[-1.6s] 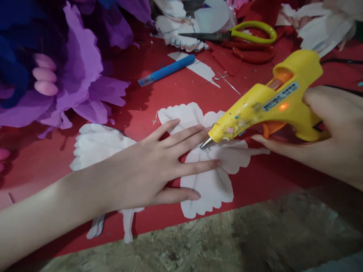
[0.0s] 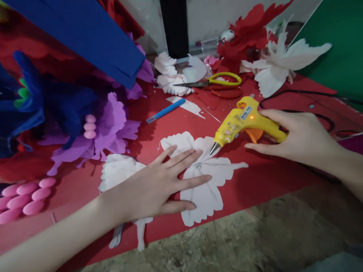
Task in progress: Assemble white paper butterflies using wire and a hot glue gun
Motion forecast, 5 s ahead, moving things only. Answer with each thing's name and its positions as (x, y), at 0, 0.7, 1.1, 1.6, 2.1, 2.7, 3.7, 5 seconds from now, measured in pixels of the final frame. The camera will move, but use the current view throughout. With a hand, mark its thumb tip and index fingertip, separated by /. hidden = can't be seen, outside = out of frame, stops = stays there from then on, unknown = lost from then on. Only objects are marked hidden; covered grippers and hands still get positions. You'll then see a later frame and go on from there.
yellow hot glue gun: (245, 119) (250, 107) (255, 102) (256, 102) (252, 104) (257, 105) stops
white paper wing piece: (122, 172) (122, 172) (122, 172) (122, 172) (122, 172) (122, 172) (139, 198) (196, 156)
left hand: (194, 209)/(210, 179) (196, 214)/(212, 178) (199, 215)/(202, 162) (199, 211)/(200, 153) (201, 216)/(202, 154) (128, 167)/(139, 166) (144, 170)/(149, 179) (161, 166)/(178, 164)
right hand: (245, 145)/(252, 117) (246, 129)/(253, 114) (248, 120)/(259, 117) (247, 118)/(260, 114) (244, 120)/(261, 113) (217, 181)/(204, 153) (203, 194)/(189, 159) (210, 122)/(200, 130)

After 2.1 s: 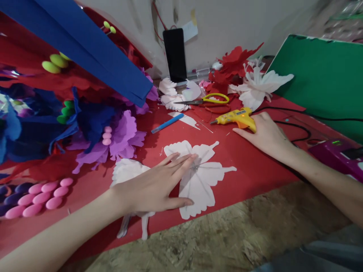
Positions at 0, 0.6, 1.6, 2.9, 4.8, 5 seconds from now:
white paper wing piece: (128, 172) (128, 172) (143, 197) (190, 157) (203, 185) (202, 185)
left hand: (196, 207)/(197, 157) (137, 167)/(145, 168) (149, 170)/(152, 179) (164, 161)/(176, 161) unknown
right hand: (233, 130)/(247, 125) (209, 179)/(198, 157) (198, 192)/(186, 163) (199, 131)/(193, 137) (238, 177)/(221, 190) (236, 175)/(218, 188)

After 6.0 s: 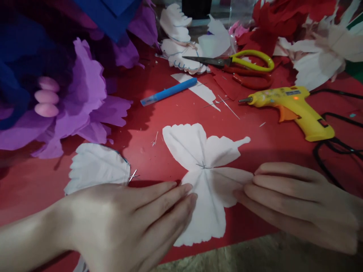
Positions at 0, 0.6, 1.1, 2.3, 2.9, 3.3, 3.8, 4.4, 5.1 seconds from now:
white paper wing piece: (210, 197) (224, 195) (218, 208) (218, 208) (218, 208) (218, 208) (218, 208) (195, 212) (192, 179)
left hand: (160, 250)/(199, 229) (200, 247)/(225, 206) (200, 245)/(221, 206) (197, 263)/(216, 200) (210, 267)/(215, 200) (207, 270)/(215, 198) (205, 262)/(199, 190) (185, 189)/(214, 167) (207, 232)/(206, 204)
right hand: (266, 212)/(236, 208) (268, 208)/(236, 208) (257, 173)/(230, 156) (252, 174)/(228, 162) (250, 173)/(226, 162) (246, 195)/(221, 178) (244, 193)/(216, 178) (243, 203)/(218, 183) (246, 190)/(223, 169)

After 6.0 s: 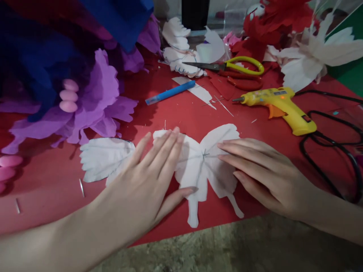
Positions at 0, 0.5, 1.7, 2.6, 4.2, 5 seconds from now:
yellow hot glue gun: (280, 103) (280, 103) (280, 103) (280, 103) (277, 99) (295, 85)
left hand: (193, 188)/(186, 145) (138, 174)/(165, 130) (197, 215)/(204, 166) (196, 214)/(206, 165) (167, 177)/(173, 171) (195, 209)/(203, 174)
right hand: (237, 172)/(222, 161) (238, 171)/(224, 159) (218, 173)/(207, 159) (217, 168)/(203, 153) (281, 110)/(282, 94) (291, 108)/(301, 99)

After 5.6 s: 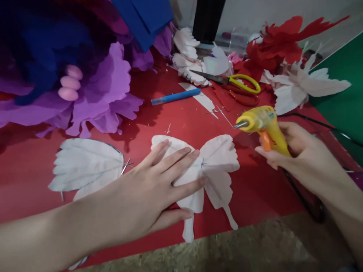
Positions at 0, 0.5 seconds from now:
yellow hot glue gun: (265, 122) (271, 129)

